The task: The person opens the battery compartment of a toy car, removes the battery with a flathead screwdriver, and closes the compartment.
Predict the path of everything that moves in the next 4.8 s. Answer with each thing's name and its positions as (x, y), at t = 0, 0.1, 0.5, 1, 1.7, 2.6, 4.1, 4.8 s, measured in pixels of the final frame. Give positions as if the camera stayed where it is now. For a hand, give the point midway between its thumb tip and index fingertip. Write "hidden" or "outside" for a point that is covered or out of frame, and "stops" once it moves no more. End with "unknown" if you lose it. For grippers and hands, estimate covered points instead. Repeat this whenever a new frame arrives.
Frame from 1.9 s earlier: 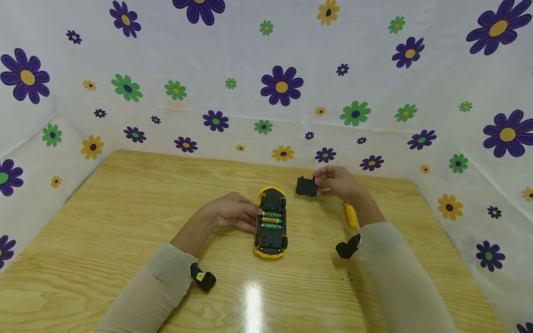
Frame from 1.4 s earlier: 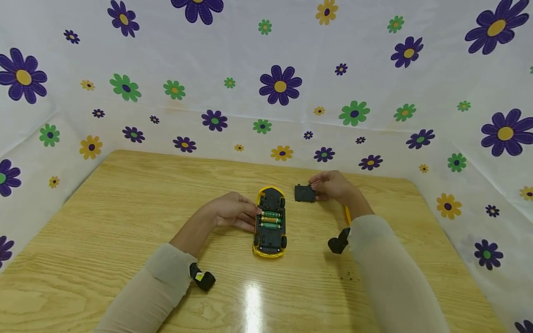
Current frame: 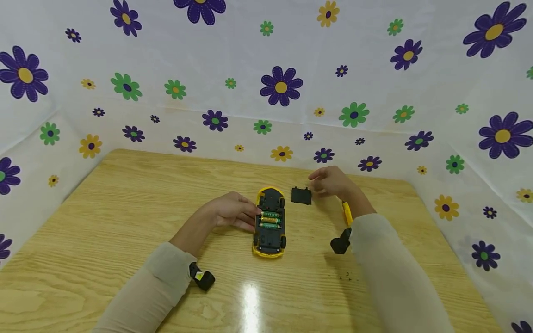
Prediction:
yellow-handled flathead screwdriver: (347, 211) (347, 211) (347, 211) (347, 211) (346, 209) (347, 208) (320, 195) (307, 202)
right hand: (311, 182) (313, 180) (325, 181) (338, 188) (344, 204) (341, 206) (313, 195) (303, 204)

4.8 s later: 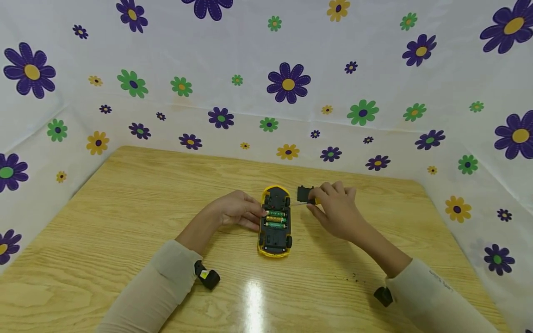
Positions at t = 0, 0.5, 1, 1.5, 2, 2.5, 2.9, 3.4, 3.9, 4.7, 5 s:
yellow-handled flathead screwdriver: (314, 202) (309, 206) (307, 206) (306, 206) (302, 207) (296, 207) (296, 207) (304, 205) (309, 206) stops

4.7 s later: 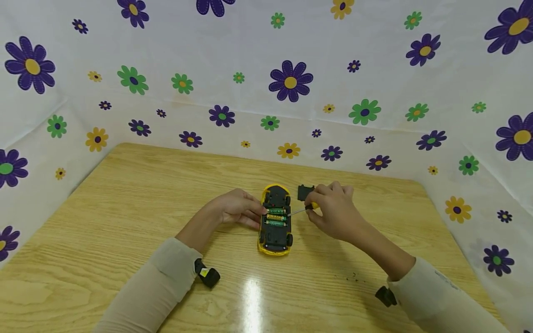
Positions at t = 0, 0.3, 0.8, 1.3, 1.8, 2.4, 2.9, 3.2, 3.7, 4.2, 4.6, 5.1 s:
yellow-handled flathead screwdriver: (311, 206) (309, 208) (301, 210) (299, 211) (308, 210) (314, 211) (316, 213) (315, 212) (310, 207) (305, 207) (313, 209) (316, 211)

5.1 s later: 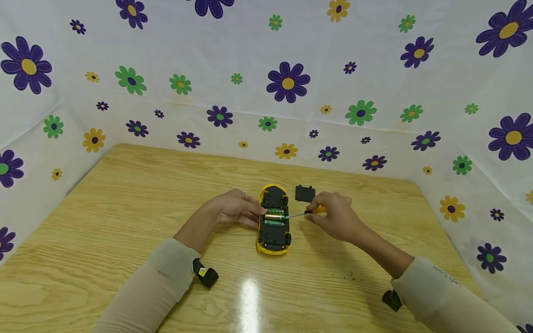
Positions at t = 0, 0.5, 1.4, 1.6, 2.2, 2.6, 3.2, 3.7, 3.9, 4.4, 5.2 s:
yellow-handled flathead screwdriver: (313, 211) (313, 212) (308, 213) (307, 213) (296, 215) (297, 216) (308, 216) stops
green AA battery: (274, 223) (274, 223) (274, 223) (274, 223) (274, 223) (274, 223) (274, 223) (274, 223) (274, 223) (273, 216) (296, 320)

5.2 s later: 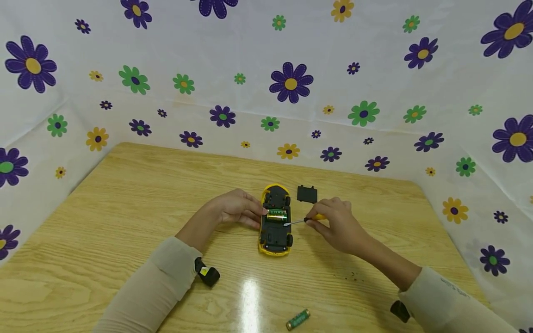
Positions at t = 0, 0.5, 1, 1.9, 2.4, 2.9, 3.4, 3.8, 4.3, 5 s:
yellow-handled flathead screwdriver: (312, 218) hidden hidden (330, 277) (327, 236) (321, 208) (313, 200) (311, 199) (311, 198) (324, 194)
green AA battery: (297, 320) hidden hidden (328, 285) (323, 244) (315, 216) (306, 208) stops
right hand: (307, 220) outside unknown

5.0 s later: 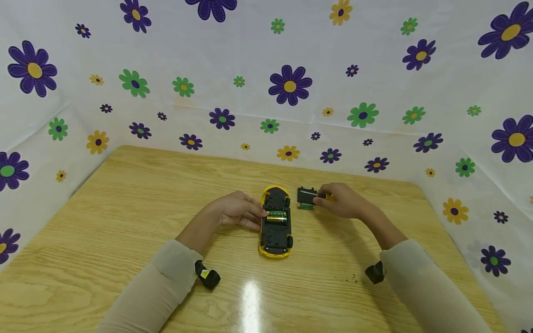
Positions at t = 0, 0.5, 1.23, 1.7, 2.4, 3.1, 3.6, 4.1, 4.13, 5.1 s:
yellow-handled flathead screwdriver: (324, 195) (335, 196) (348, 205) (341, 209) (331, 212) stops
right hand: (315, 200) (328, 196) (339, 199) (333, 202) (326, 204) (324, 199) (298, 206) (281, 217) stops

